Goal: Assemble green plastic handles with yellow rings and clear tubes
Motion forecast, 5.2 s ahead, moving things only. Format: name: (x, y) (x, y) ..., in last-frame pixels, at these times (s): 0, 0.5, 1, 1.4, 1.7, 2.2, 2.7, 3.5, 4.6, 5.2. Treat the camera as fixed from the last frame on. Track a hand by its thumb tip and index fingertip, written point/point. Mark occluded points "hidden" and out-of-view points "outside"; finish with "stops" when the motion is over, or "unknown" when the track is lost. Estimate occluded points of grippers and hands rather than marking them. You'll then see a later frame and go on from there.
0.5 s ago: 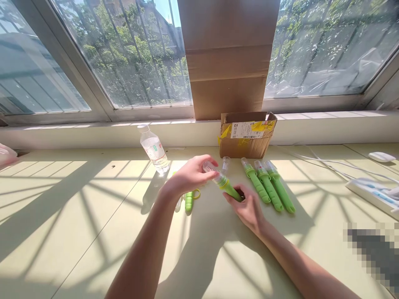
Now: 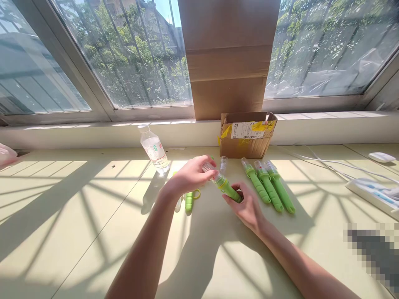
green handle with clear cap: (223, 184) (224, 184) (223, 184) (223, 184) (223, 183) (226, 181) (223, 182) (223, 184) (222, 188) (219, 196)
left hand: (216, 172)/(215, 170) (218, 172)/(216, 170) (217, 171)/(215, 169) (217, 171)/(215, 170) (220, 170)/(216, 169) (221, 163)/(212, 171) (217, 168)/(215, 168) (203, 149)/(203, 159) (205, 142)/(207, 163) (215, 147)/(208, 171)
right hand: (225, 195)/(229, 191) (225, 196)/(227, 188) (226, 193)/(225, 187) (228, 192)/(226, 190) (229, 193)/(225, 194) (231, 191)/(230, 185) (230, 193)/(226, 195) (228, 194)/(224, 188) (225, 199)/(222, 191) (213, 210)/(224, 219)

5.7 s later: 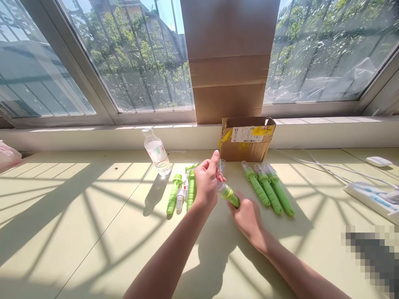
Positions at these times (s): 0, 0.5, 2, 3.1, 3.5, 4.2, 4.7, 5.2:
green handle with clear cap: (228, 194) (220, 201) (228, 195) (225, 199) (223, 200) (222, 200) (223, 194) (227, 191)
left hand: (221, 152)/(214, 172) (211, 151)/(208, 174) (215, 155)/(211, 170) (219, 154)/(209, 175) (224, 155)/(211, 177) (217, 151)/(218, 174) (208, 147)/(221, 167) (208, 148)/(225, 158)
right hand: (227, 202)/(231, 207) (216, 220)/(227, 225) (234, 202)/(235, 206) (224, 205)/(225, 211) (216, 209)/(230, 215) (214, 215)/(226, 222) (216, 210)/(227, 218) (218, 204)/(228, 213)

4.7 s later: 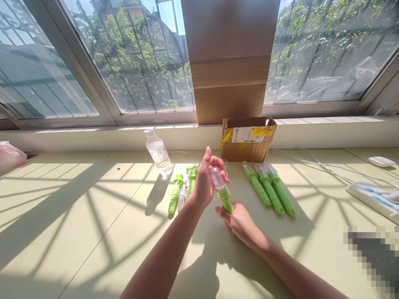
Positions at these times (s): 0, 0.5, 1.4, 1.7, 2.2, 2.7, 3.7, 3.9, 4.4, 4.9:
green handle with clear cap: (224, 194) (229, 191) (235, 186) (237, 188) (238, 188) (238, 188) (237, 188) (237, 188) (238, 186) (245, 183)
left hand: (210, 148)/(222, 167) (209, 148)/(226, 159) (186, 150)/(206, 151) (189, 151)/(207, 151) (212, 164)/(213, 149) (199, 150)/(214, 150) (205, 156)/(214, 152) (207, 154)/(217, 153) (208, 151)/(219, 155) (214, 163)/(215, 166)
right hand: (217, 210)/(228, 218) (219, 204)/(229, 212) (230, 199)/(232, 198) (233, 198)/(235, 198) (233, 196)/(237, 198) (234, 194)/(237, 196) (234, 195)/(237, 196) (234, 195)/(237, 196) (234, 194)/(236, 185) (245, 193)/(247, 179)

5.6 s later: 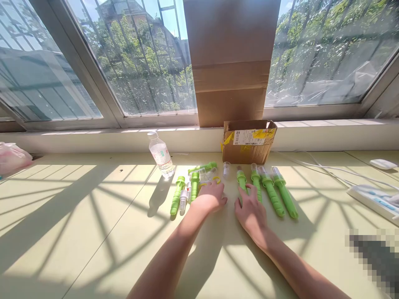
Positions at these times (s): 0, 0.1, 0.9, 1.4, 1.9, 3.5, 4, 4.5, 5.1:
green handle with clear cap: (243, 184) (242, 184) (243, 183) (249, 184) (250, 188) stops
green plastic handle: (195, 186) (195, 186) (195, 186) (195, 186) (195, 186) (195, 196) hidden hidden (198, 195)
left hand: (225, 198)/(222, 195) (225, 198)/(222, 195) (224, 199)/(222, 196) (224, 199)/(222, 196) (223, 197)/(223, 194) (199, 186)/(197, 180) unknown

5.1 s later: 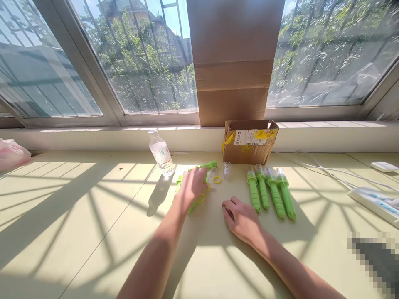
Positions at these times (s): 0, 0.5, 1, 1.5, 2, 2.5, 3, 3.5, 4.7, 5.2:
green plastic handle: (198, 195) (205, 199) (216, 203) (222, 199) stops
yellow ring: (201, 199) (216, 189) (233, 193) (241, 194) (242, 195) (240, 194) (240, 194) (238, 192) stops
left hand: (204, 183)/(205, 177) (214, 187)/(215, 177) (228, 196)/(230, 183) (228, 198)/(233, 190) (225, 204)/(230, 194) (227, 205)/(231, 197) (228, 205)/(233, 196) (228, 204)/(232, 194) (226, 204)/(230, 192) (228, 202)/(228, 190)
right hand: (228, 208)/(224, 210) (228, 207)/(224, 205) (234, 195)/(233, 198) (239, 193)/(241, 199) (242, 194)/(242, 198) (238, 193)/(239, 194) (238, 191)/(239, 195) (234, 193)/(238, 194) (231, 196)/(238, 197) (233, 196)/(238, 194)

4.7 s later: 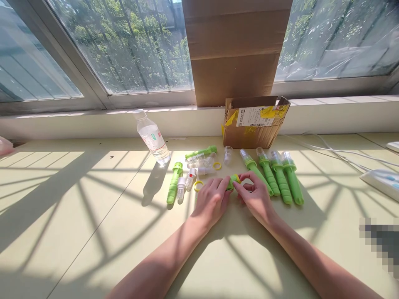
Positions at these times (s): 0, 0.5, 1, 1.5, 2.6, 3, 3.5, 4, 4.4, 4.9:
right hand: (232, 183)/(240, 183) (234, 183)/(239, 180) (235, 183)/(240, 180) (233, 184)/(240, 180) (237, 181)/(241, 179) (235, 183)/(238, 177) (237, 182)/(237, 178) (237, 183)/(236, 178) (237, 182)/(236, 179) (241, 179)/(238, 178)

